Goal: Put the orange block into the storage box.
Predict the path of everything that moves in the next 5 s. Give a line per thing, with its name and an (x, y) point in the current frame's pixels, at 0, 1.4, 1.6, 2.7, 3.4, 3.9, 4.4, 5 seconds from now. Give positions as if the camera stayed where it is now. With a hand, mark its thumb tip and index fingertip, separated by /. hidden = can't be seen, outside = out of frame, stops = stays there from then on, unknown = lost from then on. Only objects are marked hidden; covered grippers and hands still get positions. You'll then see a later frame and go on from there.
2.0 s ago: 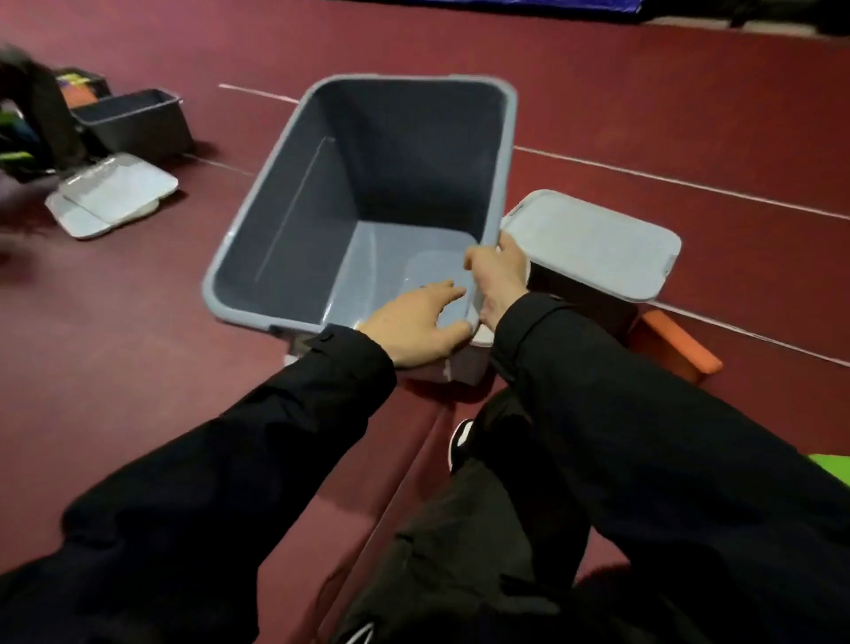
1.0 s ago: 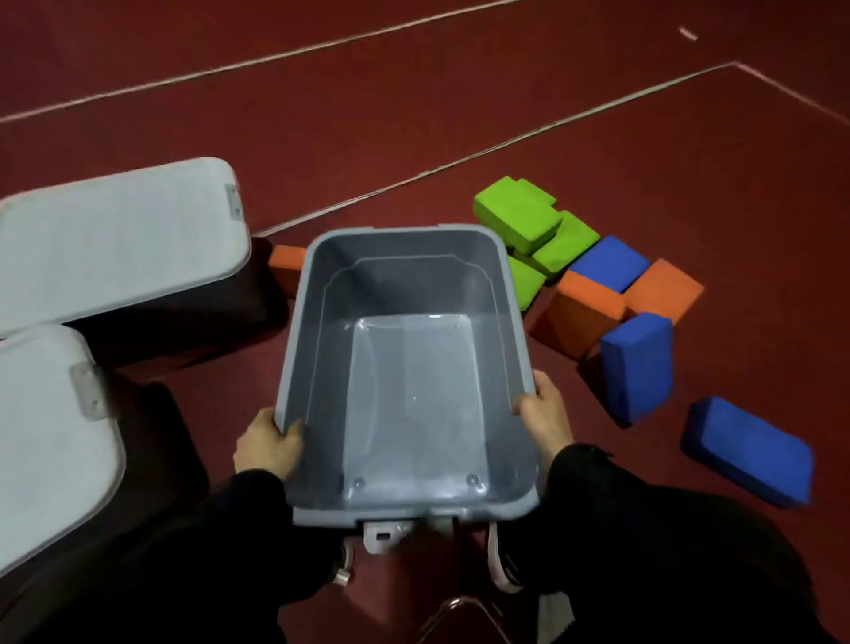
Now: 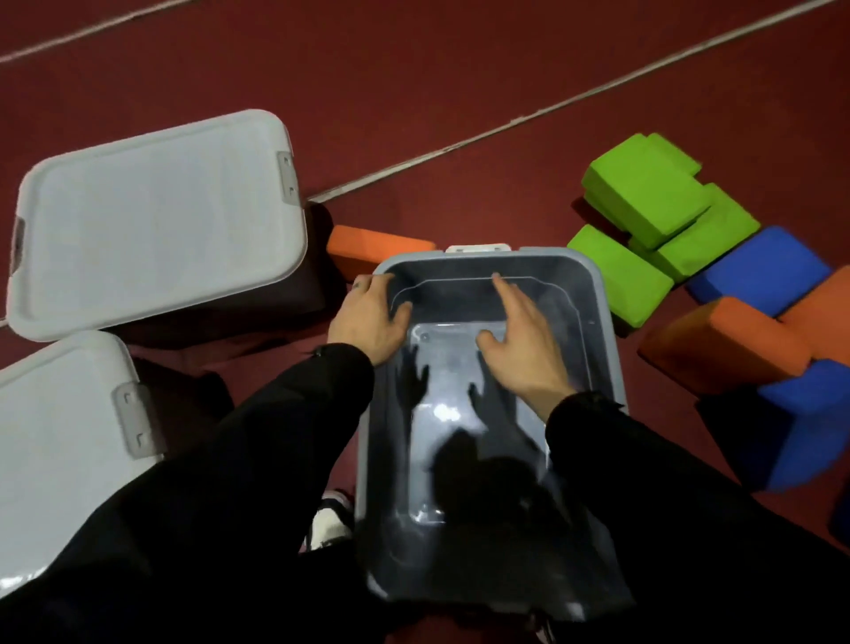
orange foam block: (376, 251) (577, 239) (691, 319) (504, 501) (488, 584) (469, 571) (473, 574) (457, 552)
orange foam block: (726, 348) (726, 348) (730, 344) (656, 303) (531, 483) (547, 513) (535, 528) (531, 529)
left hand: (404, 307)/(389, 282) (542, 312)/(465, 217) (612, 370)/(600, 288) (448, 519)/(435, 441) (434, 556)/(445, 503) (429, 569)/(450, 502) (454, 573)/(469, 507) (500, 555)/(487, 520)
right hand: (485, 336)/(498, 278) (652, 340)/(661, 308) (714, 368)/(733, 337) (792, 434)/outside (596, 563)/(591, 490) (587, 597)/(566, 508) (548, 599)/(536, 499) (511, 555)/(527, 496)

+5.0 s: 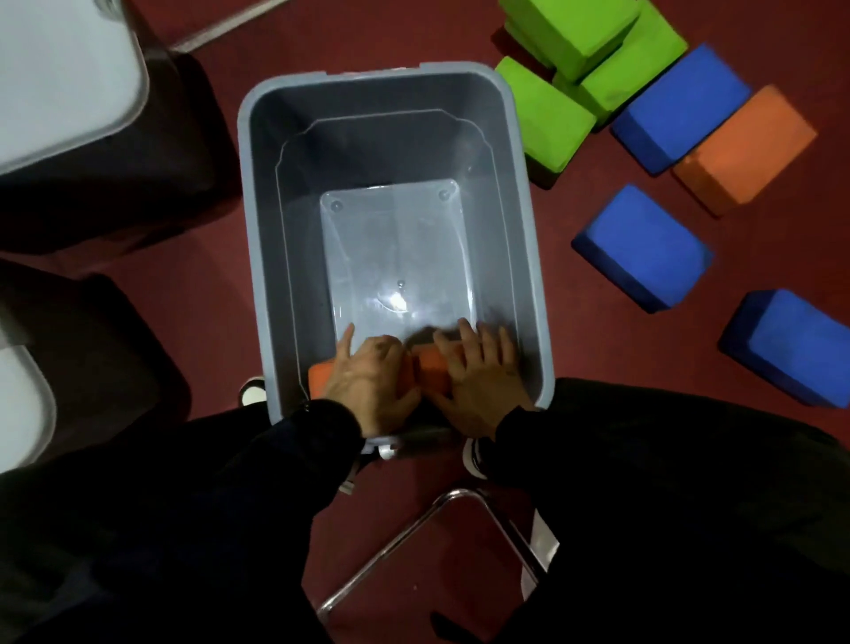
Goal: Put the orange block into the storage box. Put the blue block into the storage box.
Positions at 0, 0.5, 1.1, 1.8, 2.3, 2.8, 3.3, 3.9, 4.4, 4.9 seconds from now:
orange foam block: (452, 368) (469, 359) stops
blue foam block: (643, 247) (643, 247) (643, 247) (636, 244) (675, 263) (701, 207) (327, 160) (368, 306) (357, 315) (360, 318)
blue foam block: (790, 347) (790, 347) (790, 347) (800, 343) (749, 347) (814, 289) (632, 52) (459, 246) (458, 294) (459, 308)
left hand: (413, 386)/(403, 361) (489, 339)/(489, 297) (766, 401)/(782, 378) (636, 242)/(612, 199) (668, 264)/(638, 226) (702, 233)/(652, 160) (313, 250)/(160, 130) (344, 357)/(348, 281) (347, 357)/(342, 295) (403, 342)/(391, 289)
right hand: (425, 386)/(443, 336) (492, 314)/(490, 311) (804, 449)/(807, 460) (787, 330)/(847, 359) (781, 347)/(784, 390) (842, 323)/outside (686, 148)/(811, 44) (500, 291)/(515, 216) (483, 323)/(463, 260) (429, 328)/(458, 276)

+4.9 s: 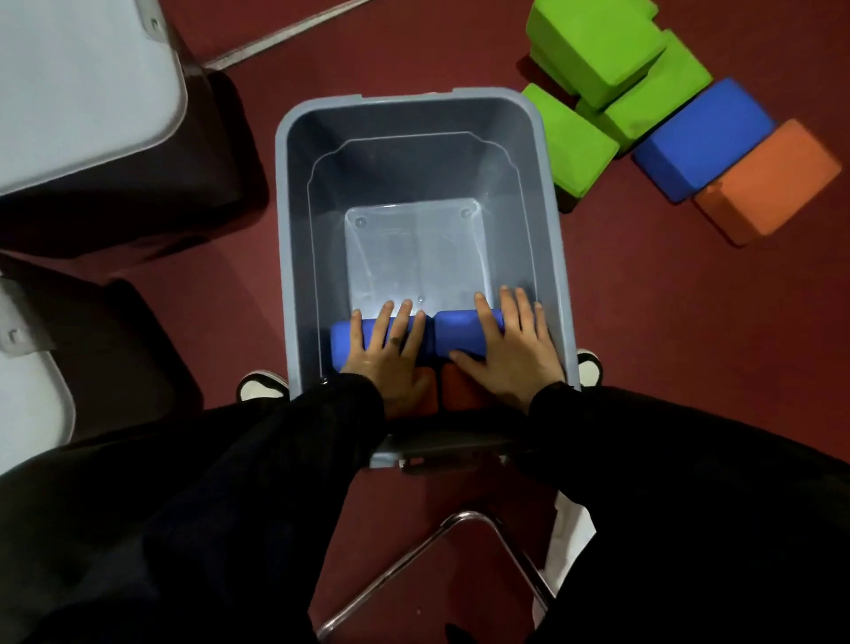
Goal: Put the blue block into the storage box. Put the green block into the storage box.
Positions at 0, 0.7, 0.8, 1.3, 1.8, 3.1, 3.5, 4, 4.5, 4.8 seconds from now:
green foam block: (568, 143) (568, 143) (568, 143) (552, 144) (576, 97) (661, 51) outside (519, 190) (482, 275) (480, 278)
green foam block: (594, 43) (594, 43) (594, 43) (594, 43) (594, 43) (559, 19) (417, 88) (401, 272) (379, 293) (379, 290)
left hand: (427, 368)/(416, 314) (581, 195)/(574, 158) (589, 180)/(588, 145) (588, 149)/(580, 136) (596, 165)/(610, 83) (653, 32)/outside (465, 159)/(410, 16) (372, 325)/(382, 244) (368, 326)/(376, 247) (403, 312)/(411, 254)
right hand: (453, 355)/(482, 303) (594, 172)/(591, 164) (605, 164)/(608, 156) (582, 163)/(581, 189) (605, 107)/(629, 107) (668, 56)/(694, 82) outside (564, 217)/(602, 140) (520, 308)/(503, 241) (474, 312)/(489, 242)

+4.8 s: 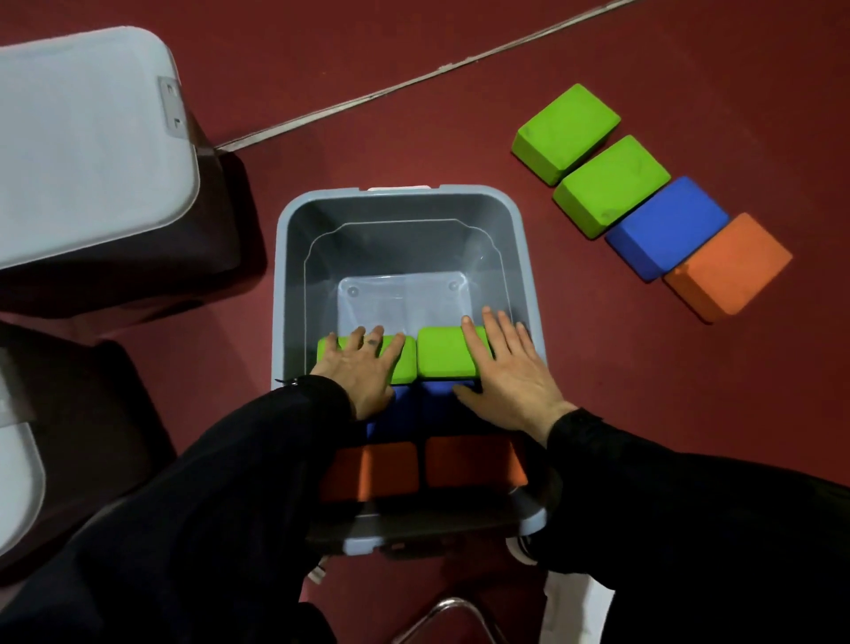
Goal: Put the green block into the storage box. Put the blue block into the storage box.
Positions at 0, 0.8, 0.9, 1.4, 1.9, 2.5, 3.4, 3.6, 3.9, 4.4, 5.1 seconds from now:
orange foam block: (729, 267) (729, 267) (729, 267) (729, 267) (733, 264) (754, 285) (734, 153) (652, 107) (499, 222) (462, 250) (472, 282)
blue foam block: (667, 227) (667, 227) (667, 227) (667, 227) (675, 222) (682, 230) (530, 140) (406, 161) (353, 292) (375, 307) (367, 318)
left hand: (390, 385)/(399, 329) (435, 377)/(441, 323) (452, 366)/(458, 318) (669, 275)/(663, 247) (671, 241)/(654, 247) (686, 229)/(643, 231) (567, 150)/(474, 113) (432, 215)/(331, 117) (401, 331)/(379, 254) (419, 327)/(409, 264) (426, 330)/(395, 278)
right hand: (459, 387)/(473, 320) (470, 364)/(467, 316) (488, 346)/(480, 316) (718, 290)/(710, 280) (735, 281)/(732, 313) (735, 298)/(741, 323) (775, 235)/(808, 241) (706, 203)/(774, 167) (541, 283)/(599, 199) (485, 282)/(495, 195) (463, 307)/(440, 244)

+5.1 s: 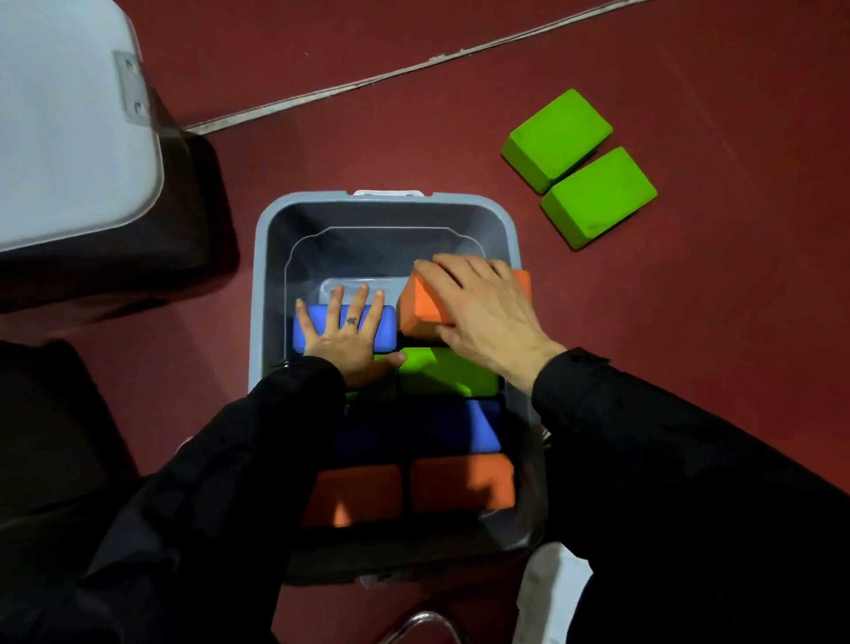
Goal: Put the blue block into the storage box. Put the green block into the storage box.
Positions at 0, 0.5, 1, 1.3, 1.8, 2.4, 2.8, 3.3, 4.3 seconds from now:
orange foam block: (458, 300) (447, 323) stops
green foam block: (556, 139) (556, 139) (556, 139) (556, 139) (556, 139) (556, 139) (556, 133) (556, 102) (364, 274)
green foam block: (599, 197) (599, 197) (599, 197) (599, 197) (599, 197) (611, 186) (599, 192) (587, 187) (568, 194)
left hand: (408, 349)/(377, 290) (405, 354)/(376, 293) (400, 336)/(386, 305) (458, 319)/(443, 288) (574, 182)/(555, 168) (548, 149)/(532, 136) (545, 149)/(508, 133) (532, 148)/(506, 122) (360, 325)/(377, 249)
right hand: (449, 330)/(428, 263) (410, 355)/(415, 300) (409, 352)/(406, 302) (484, 315)/(473, 288) (614, 229)/(611, 225) (586, 187)/(594, 234) (567, 209)/(596, 240) (572, 207)/(597, 234) (570, 235)/(665, 169)

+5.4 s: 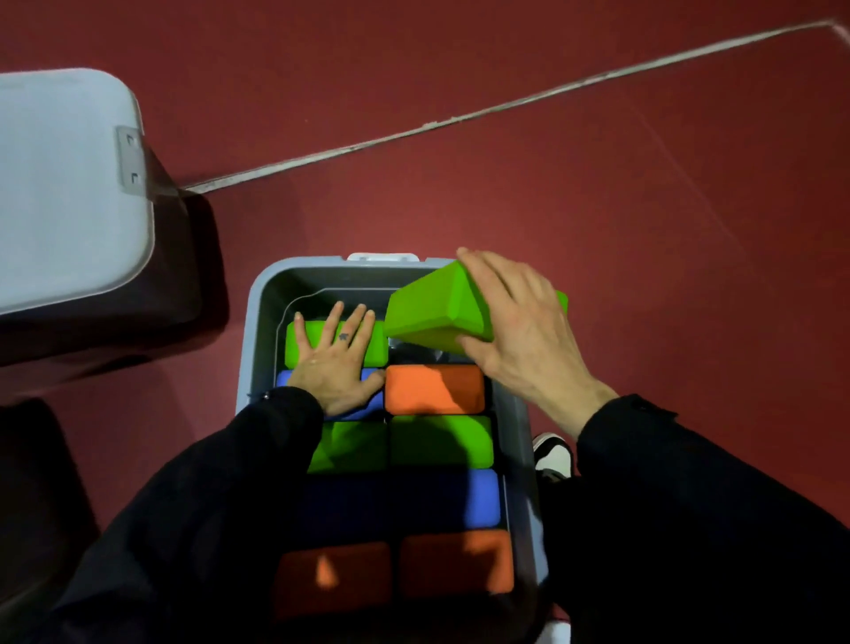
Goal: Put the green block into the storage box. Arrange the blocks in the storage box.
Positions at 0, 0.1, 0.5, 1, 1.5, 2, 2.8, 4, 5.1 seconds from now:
orange foam block: (456, 564) (456, 564) (456, 564) (456, 564) (456, 564) (456, 564) (456, 564) (456, 564) (417, 541)
blue foam block: (445, 499) (445, 499) (445, 499) (445, 499) (445, 499) (445, 499) (445, 499) (445, 499) (414, 474)
green foam block: (336, 344) (336, 347) (334, 347) (340, 329) (327, 415) stops
green foam block: (458, 308) (451, 307) (445, 334) (425, 328) (438, 405) stops
left hand: (384, 371)/(368, 311) (383, 372)/(367, 312) (381, 377)/(368, 315) (378, 379)/(371, 317) (370, 590)/(368, 484) (311, 627)/(356, 531) (339, 602)/(356, 519) (335, 570)/(335, 472) (366, 572)/(338, 478)
right hand: (463, 347)/(468, 253) (460, 337)/(463, 242) (433, 373)/(412, 296) (384, 369)/(399, 314) (420, 496)/(421, 429) (451, 560)/(426, 507) (452, 558)/(432, 501) (435, 557)/(459, 461) (435, 501)/(453, 464)

